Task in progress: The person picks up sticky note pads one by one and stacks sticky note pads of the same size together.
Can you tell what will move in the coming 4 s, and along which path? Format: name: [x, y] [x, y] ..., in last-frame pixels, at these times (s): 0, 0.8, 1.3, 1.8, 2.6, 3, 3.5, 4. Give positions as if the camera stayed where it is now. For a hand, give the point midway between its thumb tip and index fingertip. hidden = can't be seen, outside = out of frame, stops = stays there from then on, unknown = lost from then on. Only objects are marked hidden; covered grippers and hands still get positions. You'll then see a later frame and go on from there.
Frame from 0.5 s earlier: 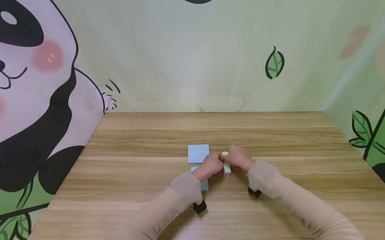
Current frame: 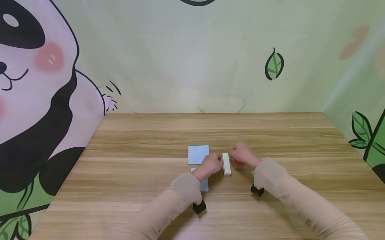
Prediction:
left hand: [219, 159] [220, 160] [219, 160] [220, 160] [221, 162] [221, 162] [218, 162] [221, 173]
right hand: [227, 153] [225, 156] [225, 155] [224, 156] [225, 161] [225, 162] [226, 150] [219, 146]

